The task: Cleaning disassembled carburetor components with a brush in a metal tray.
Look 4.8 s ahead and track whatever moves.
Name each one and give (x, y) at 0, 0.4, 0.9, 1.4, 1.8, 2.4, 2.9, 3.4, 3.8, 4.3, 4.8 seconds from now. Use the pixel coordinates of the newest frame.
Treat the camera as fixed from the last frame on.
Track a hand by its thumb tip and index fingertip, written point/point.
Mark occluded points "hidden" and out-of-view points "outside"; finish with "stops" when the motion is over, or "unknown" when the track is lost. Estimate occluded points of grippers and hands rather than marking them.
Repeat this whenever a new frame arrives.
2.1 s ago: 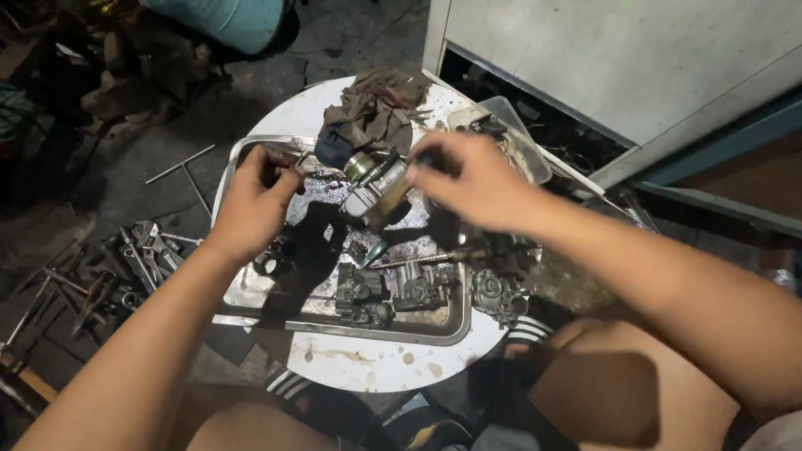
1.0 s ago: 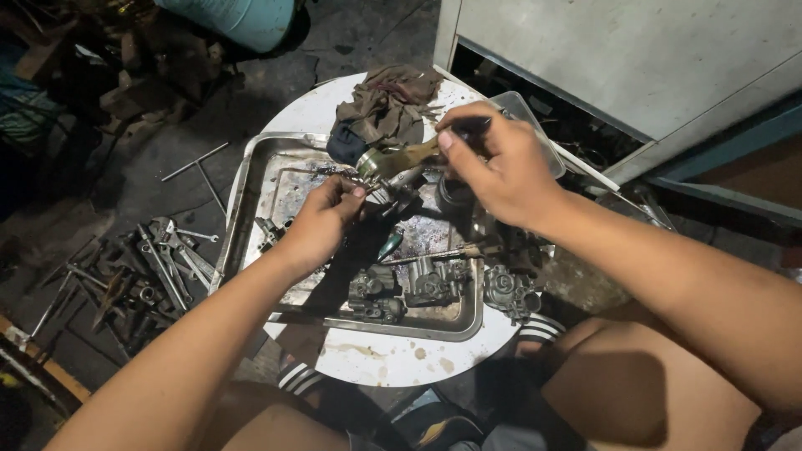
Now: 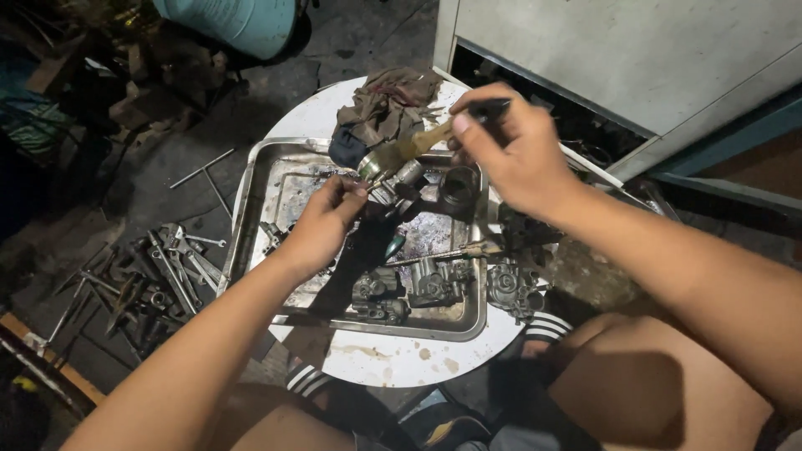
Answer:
wooden paintbrush with black handle tip: (432, 137) (440, 140) (493, 141) (474, 163) (476, 162) (501, 115) (447, 147) (443, 153) (447, 151) stops
small metal carburetor part: (360, 184) (360, 193) (362, 204) (364, 207) (366, 209) (370, 208) (378, 210) (379, 208) (379, 204) (380, 204) (382, 210)
left hand: (362, 191)/(367, 192) (362, 197)/(344, 196) (366, 211)/(352, 205) (362, 219)/(356, 209) (362, 220)/(355, 210) (374, 217)/(352, 182) (380, 214)/(374, 207) (387, 212)/(378, 207) (382, 216)/(378, 208) (380, 212)/(378, 204) (377, 219)/(371, 210)
right hand: (461, 120)/(452, 110) (471, 122)/(460, 118) (494, 115)/(495, 118) (477, 159)/(475, 160) (489, 145)/(482, 148) (521, 88)/(515, 98) (472, 120)/(461, 121) (466, 129)/(454, 128) (470, 127)/(459, 125) stops

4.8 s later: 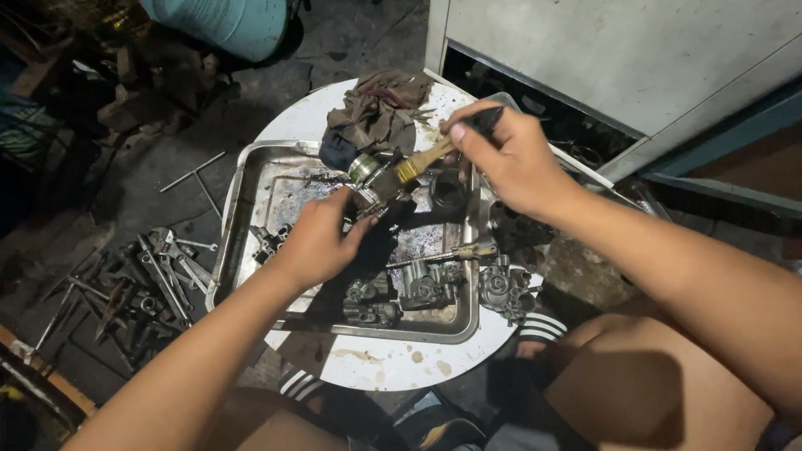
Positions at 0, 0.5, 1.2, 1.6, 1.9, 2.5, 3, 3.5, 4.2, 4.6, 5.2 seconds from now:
wooden paintbrush with black handle tip: (436, 152) (444, 144) (439, 149) (438, 153) (442, 153) (454, 135) (463, 133) (460, 144) (452, 148) stops
small metal carburetor part: (370, 213) (372, 205) (372, 196) (368, 194) (370, 194) (373, 196) (374, 201) (372, 199) (372, 201) (377, 204) (379, 203)
left hand: (365, 222)/(359, 213) (366, 223)/(357, 214) (362, 191)/(378, 200) (358, 187)/(380, 201) (360, 188)/(381, 203) (362, 185)/(371, 216) (375, 211)/(371, 196) (368, 211)/(364, 194) (374, 209)/(371, 195) (382, 218)/(378, 197) (387, 215)/(378, 192)
right hand: (458, 127)/(446, 125) (471, 117)/(457, 118) (465, 127)/(452, 122) (463, 131)/(450, 129) (467, 130)/(454, 129) (485, 109)/(473, 114) (495, 107)/(482, 110) (487, 115)/(477, 119) (481, 116)/(472, 119) (479, 118)/(470, 121) (486, 111)/(474, 116)

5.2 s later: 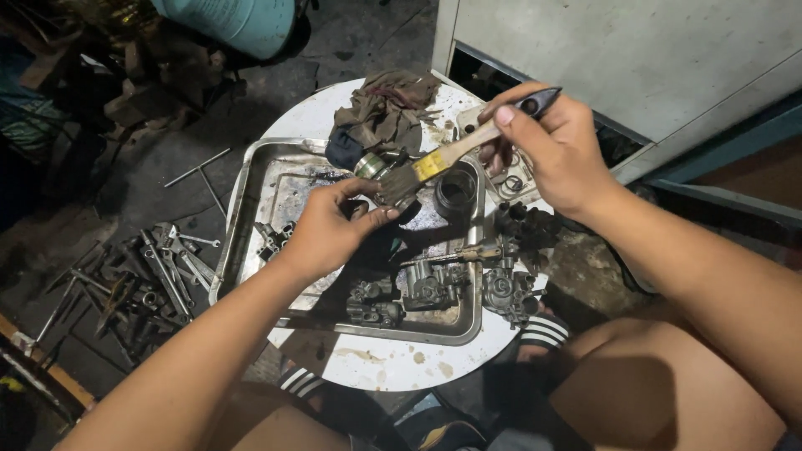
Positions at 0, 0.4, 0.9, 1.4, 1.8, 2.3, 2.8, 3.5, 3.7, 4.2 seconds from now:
wooden paintbrush with black handle tip: (464, 145) (465, 149) (473, 144) (453, 166) (459, 165) (451, 173) (445, 171) (458, 157) (457, 159) (464, 149)
right hand: (499, 113)/(486, 117) (494, 118)/(483, 120) (507, 113)/(495, 117) (476, 143)/(469, 140) (486, 140)/(472, 140) (476, 152)/(463, 148) (469, 148)/(457, 146) (488, 130)/(475, 131) (483, 140)/(471, 136) (494, 125)/(482, 125)

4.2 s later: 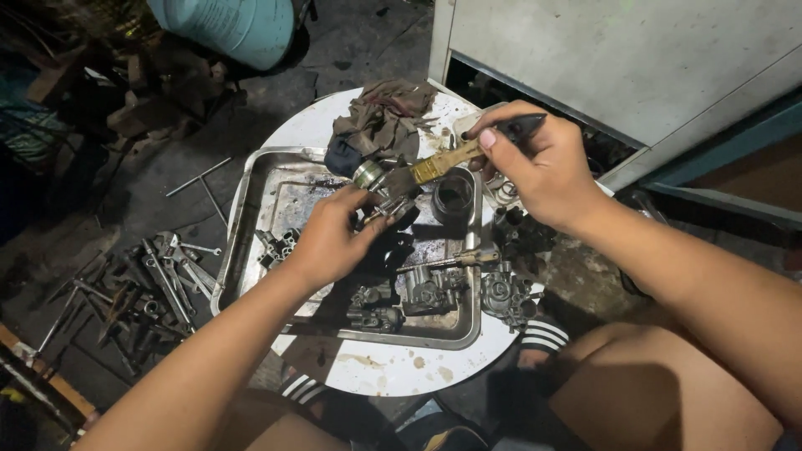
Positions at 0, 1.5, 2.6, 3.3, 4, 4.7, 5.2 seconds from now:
small metal carburetor part: (386, 209) (383, 201) (369, 191) (371, 186) (372, 192) (384, 196) (387, 199)
left hand: (382, 220)/(379, 205) (378, 208)/(375, 195) (365, 188)/(367, 197) (366, 189)/(359, 209) (367, 192)/(359, 216) (386, 206)/(371, 213) (389, 207)/(372, 213)
right hand: (485, 132)/(474, 132) (485, 125)/(472, 126) (477, 137)/(464, 135) (478, 133)/(468, 129) (477, 139)/(467, 134) stops

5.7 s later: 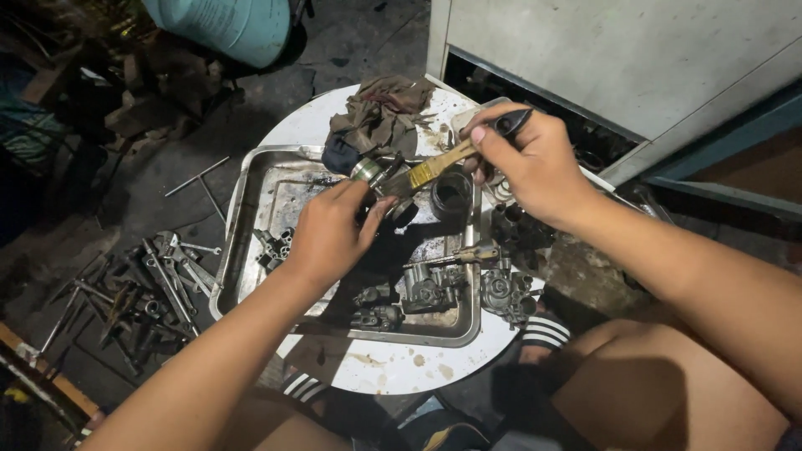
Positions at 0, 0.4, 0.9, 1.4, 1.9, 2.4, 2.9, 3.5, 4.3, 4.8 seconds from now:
wooden paintbrush with black handle tip: (450, 158) (450, 159) (444, 156) (448, 151) (453, 147) (452, 152) (453, 153) (454, 145) (464, 138) (453, 149)
small metal carburetor part: (382, 197) (380, 196) (362, 189) (359, 185) stops
left hand: (385, 204)/(368, 210) (377, 202)/(364, 206) (351, 177)/(353, 209) (351, 177)/(358, 214) (350, 177)/(357, 212) (356, 176)/(361, 213) (363, 177)/(360, 214) stops
right hand: (473, 131)/(465, 131) (468, 135)/(462, 133) (470, 128)/(461, 131) (476, 128)/(466, 125) (482, 120)/(472, 123) (478, 123)/(468, 121) (481, 127)/(469, 126) (483, 117)/(470, 120) (491, 112)/(477, 113) (482, 125)/(473, 123)

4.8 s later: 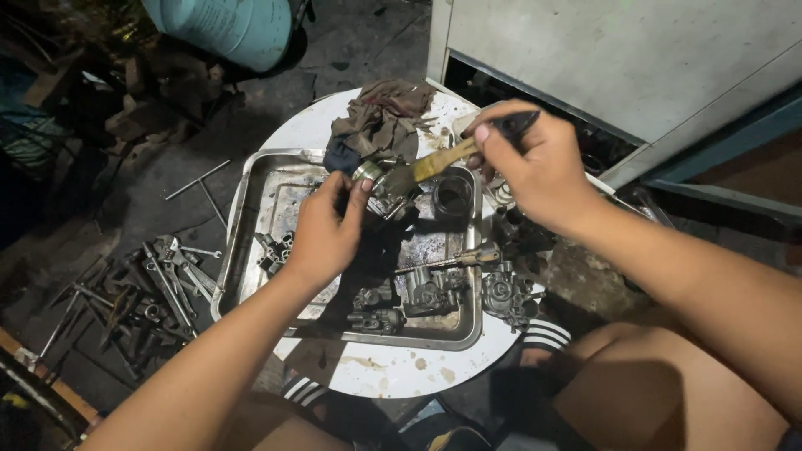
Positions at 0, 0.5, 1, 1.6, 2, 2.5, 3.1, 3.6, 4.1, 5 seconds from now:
wooden paintbrush with black handle tip: (456, 153) (458, 144) (460, 139) (443, 152) (417, 183) (421, 189) (416, 180) (428, 143) (474, 130) (469, 131)
small metal carburetor part: (367, 185) (359, 176) (356, 175) (383, 197) (418, 219) (418, 212) (418, 205) (405, 200) (371, 192) (373, 189)
left hand: (366, 183)/(361, 207) (359, 177)/(356, 198) (350, 173)/(350, 194) (382, 200)/(378, 205) (401, 212)/(401, 210) (396, 205)/(402, 204) (404, 209)/(403, 204) (393, 215)/(395, 210) (369, 198)/(368, 200) (368, 196)/(367, 202)
right hand: (485, 129)/(476, 127) (492, 116)/(479, 117) (495, 115)/(481, 119) (475, 141)/(449, 125) (441, 216)/(422, 184) (428, 221)/(421, 189) (430, 209)/(425, 188) (451, 171)/(440, 152) (506, 101)/(485, 100) (494, 112)/(479, 108)

